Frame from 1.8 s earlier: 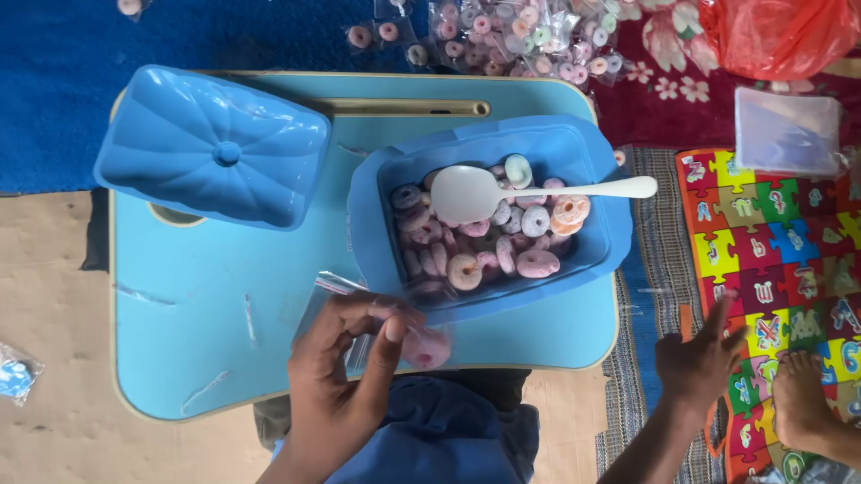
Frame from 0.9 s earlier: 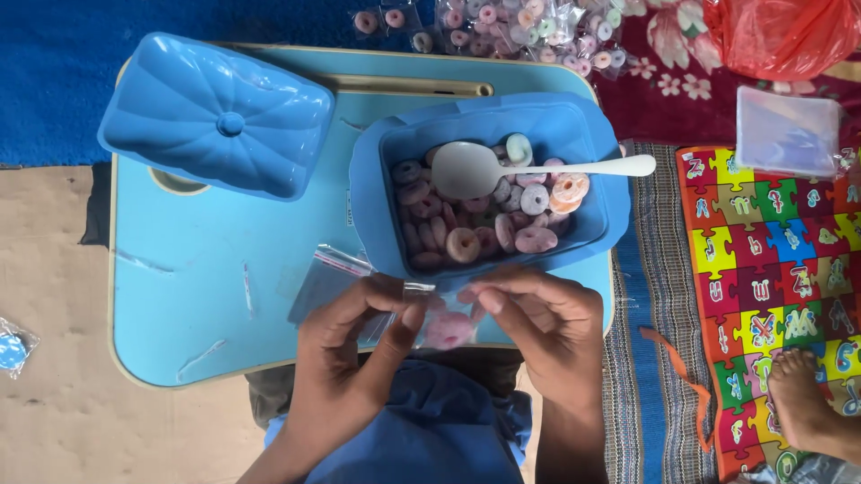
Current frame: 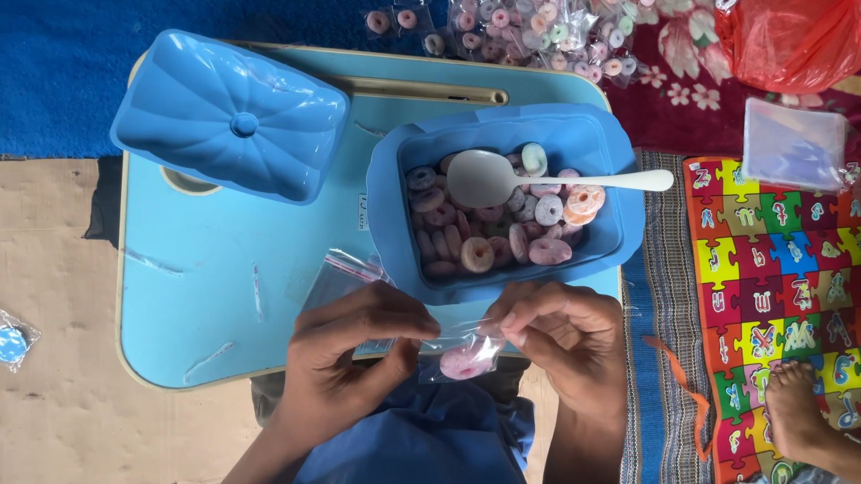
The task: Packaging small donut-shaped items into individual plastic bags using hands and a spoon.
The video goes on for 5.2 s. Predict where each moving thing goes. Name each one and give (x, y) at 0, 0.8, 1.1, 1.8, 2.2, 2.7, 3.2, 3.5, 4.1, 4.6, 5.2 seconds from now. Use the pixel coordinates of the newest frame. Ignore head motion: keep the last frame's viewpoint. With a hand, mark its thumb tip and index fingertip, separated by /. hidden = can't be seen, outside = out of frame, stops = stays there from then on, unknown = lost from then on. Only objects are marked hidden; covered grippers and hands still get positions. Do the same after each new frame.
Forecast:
clear bag with pink donut: (464, 356) (457, 339) (456, 326) (461, 322) (464, 324) (467, 312) (465, 301) (452, 302) (468, 309) (499, 305) (461, 363)
left hand: (418, 333)/(435, 337) (409, 328)/(426, 335) (418, 321)/(425, 298) (414, 329)/(436, 337) (412, 330)/(432, 339) (435, 339)/(435, 313) (468, 344)/(460, 257) (474, 307)/(473, 299) (433, 306)/(445, 313) (481, 329)/(474, 248) (467, 330)/(453, 337)
right hand: (509, 331)/(506, 329) (504, 320)/(502, 310) (498, 313)/(500, 294) (516, 320)/(518, 319) (535, 347)/(516, 317) (497, 317)/(512, 303) (497, 301)/(531, 263) (486, 302)/(514, 274) (496, 305)/(509, 307) (535, 287)/(538, 293) (482, 330)/(477, 340)

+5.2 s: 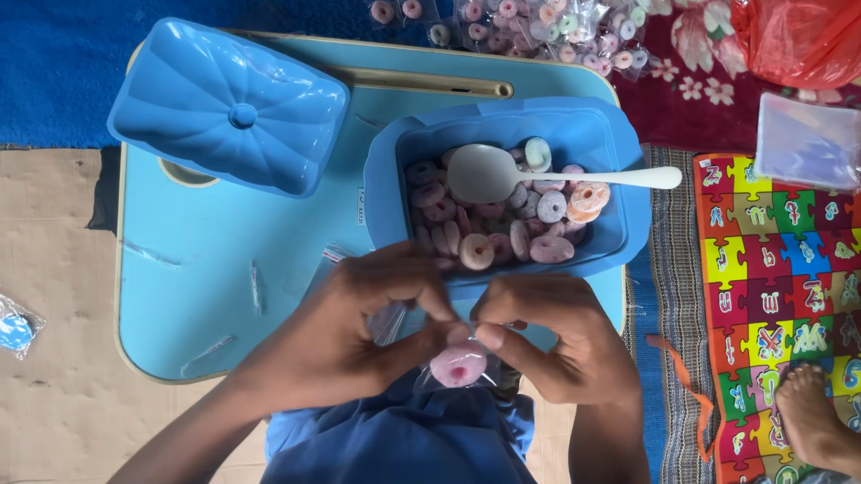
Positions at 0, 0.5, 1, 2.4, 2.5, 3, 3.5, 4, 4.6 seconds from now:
clear bag with pink donut: (457, 363) (432, 389) (315, 221) (263, 150) stops
small clear plastic bag: hidden hidden hidden (308, 331) (349, 309) (331, 328) (326, 294) (337, 276) (348, 298)
stack of clear plastic bags: (366, 298) (366, 298) (366, 298) (366, 298) (371, 358) (341, 290) (366, 290) (362, 313) (362, 313)
left hand: (462, 331)/(448, 339) (406, 371)/(383, 381) (255, 231)/(262, 241) (326, 325)/(296, 259) (345, 323)/(330, 268) (315, 339)/(317, 324) (297, 297)/(289, 287) (306, 267)/(308, 257) (323, 284)/(328, 285)
right hand: (477, 331)/(473, 342) (461, 365)/(480, 383) (462, 381)/(485, 385) (411, 330)/(428, 334) (367, 335)/(385, 316) (361, 290)/(391, 321) (373, 320)/(380, 302) (434, 387)/(438, 400) (649, 168)/(656, 162)

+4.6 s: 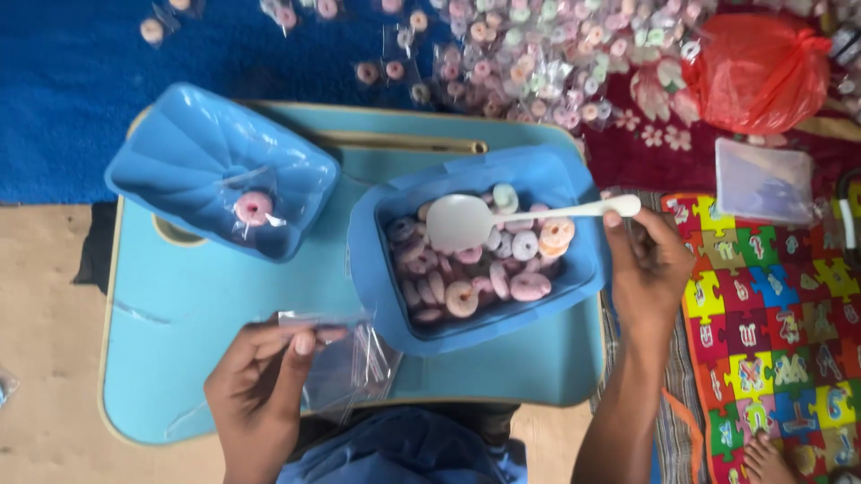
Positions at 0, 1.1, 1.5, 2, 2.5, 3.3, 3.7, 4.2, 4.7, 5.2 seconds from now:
white plastic spoon: (525, 215) (529, 208) (480, 210) (544, 214) (612, 241) (605, 290) (604, 292) (618, 284) (572, 345) (527, 330)
small clear plastic bag: (331, 350) (375, 346) (363, 350) (386, 321) (433, 313) (436, 356) (440, 385) (432, 372) (359, 345) (397, 329)
small pink donut: hidden hidden hidden (438, 223) (474, 243) (455, 319) (451, 329) (414, 375) (355, 354) (387, 358)
left hand: (307, 337)/(312, 337) (356, 335)/(366, 329) (350, 338)/(366, 330) (362, 316)/(365, 322) (401, 326)/(418, 326) (417, 339)/(424, 318) (437, 365)/(442, 296) (429, 375)/(440, 366) (361, 334)/(314, 256) (379, 336)/(380, 285)
right hand: (611, 216)/(617, 210) (575, 188)/(567, 185) (514, 184)/(509, 182) (608, 201)/(597, 216) (691, 226)/(674, 224) (687, 271)/(666, 269) (665, 274)/(657, 273) (714, 272)/(708, 289) (614, 324)/(605, 319) (584, 326)/(589, 363)

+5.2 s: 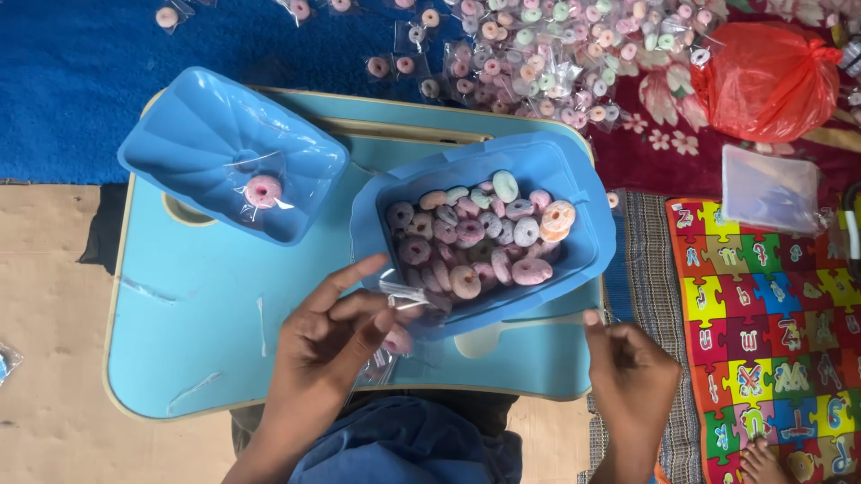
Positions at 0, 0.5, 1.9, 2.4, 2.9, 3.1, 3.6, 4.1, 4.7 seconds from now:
small clear plastic bag: (406, 312) (431, 355) (415, 401) (393, 380) (394, 393) (399, 385) (429, 363) (419, 366) (427, 377)
small pink donut: (396, 340) (421, 374) hidden (382, 377) (389, 386) (393, 378) (408, 383) (411, 379) (420, 389)
left hand: (388, 317)/(390, 268) (423, 346)/(435, 356) (381, 383)/(383, 408) (372, 354)/(378, 375) (376, 363)/(381, 377) (382, 356)/(389, 374) (404, 339)/(408, 348) (398, 363)/(402, 351) (393, 368)/(406, 363)
right hand: (589, 320)/(592, 358) (451, 343)/(450, 351) (558, 341)/(555, 341) (762, 375)/(762, 377) (622, 328)/(626, 320) (621, 351)/(642, 328) (495, 389)/(489, 334) (454, 354)/(450, 345) (469, 365)/(466, 361)

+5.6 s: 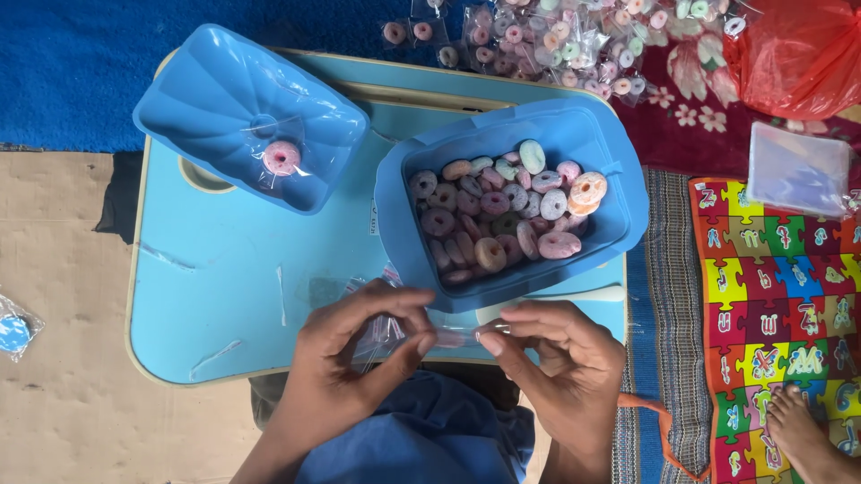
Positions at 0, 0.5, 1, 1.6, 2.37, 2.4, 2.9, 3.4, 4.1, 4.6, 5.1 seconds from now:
small clear plastic bag: (452, 337) (452, 339) (446, 341) (510, 314) (495, 356) (496, 356) (457, 348) (464, 338) (493, 334) (490, 401) (396, 342)
small pink donut: (448, 339) (448, 343) (449, 347) (496, 320) (469, 339) (468, 340) (444, 356) (461, 351) (488, 338) (479, 413) (385, 358)
left hand: (433, 340)/(435, 301) (452, 344)/(454, 341) (417, 333)/(421, 335) (467, 354)/(462, 278) (472, 364)/(486, 373) (475, 368)/(484, 380) (428, 338)/(444, 355) (438, 352)/(446, 360) (303, 321)/(303, 307) (471, 409)/(449, 415) (374, 364)/(364, 374)
right hand: (485, 339)/(505, 318) (473, 347)/(486, 306) (483, 340)/(489, 347) (543, 312)/(540, 318) (497, 351)/(526, 365) (500, 356)/(532, 370) (557, 353)/(545, 311) (474, 334)/(486, 350) (535, 345)/(545, 355) (527, 379)/(526, 385) (514, 362)/(485, 346)

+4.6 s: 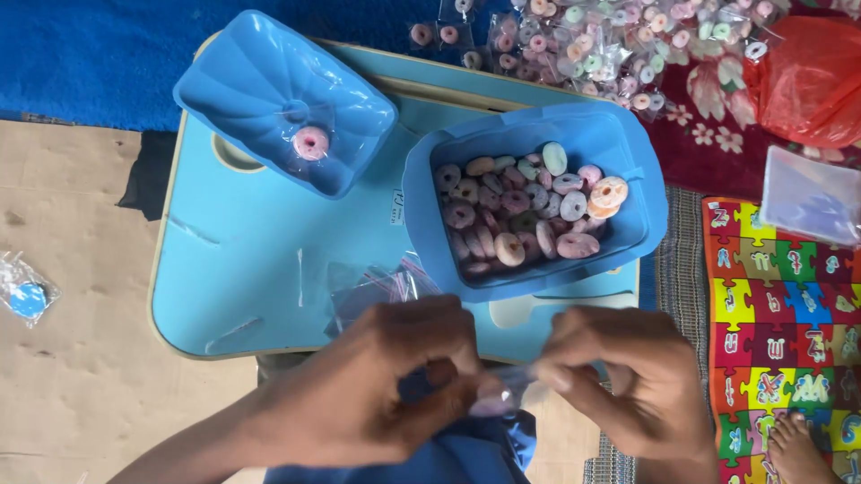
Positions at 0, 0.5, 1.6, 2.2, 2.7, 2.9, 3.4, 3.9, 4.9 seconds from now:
white plastic spoon: (557, 301) (557, 301) (557, 301) (557, 301) (557, 301) (557, 301) (565, 313) (697, 337) (590, 236)
small clear plastic bag: (503, 389) (413, 327) (328, 155) stops
small pink donut: (492, 399) (401, 341) (331, 153) stops
small clear plastic bag: hidden hidden (349, 306) (389, 324) (422, 378) (428, 359) (407, 321) (357, 316) (359, 312)
left hand: (491, 387)/(470, 391) (396, 340)/(386, 350) (349, 297)/(347, 292) (380, 330)/(364, 285) (428, 382)/(438, 365) (422, 345)/(416, 366) (388, 317)/(407, 297) (366, 302)/(354, 294) (375, 304)/(362, 299)
right hand: (544, 366)/(542, 373) (530, 351)/(499, 337) (454, 345)/(455, 359) (396, 367)/(396, 327) (434, 359)/(444, 371) (565, 321)/(543, 338) (579, 335)/(582, 330) (721, 400)/(712, 347) (657, 307)/(647, 301)

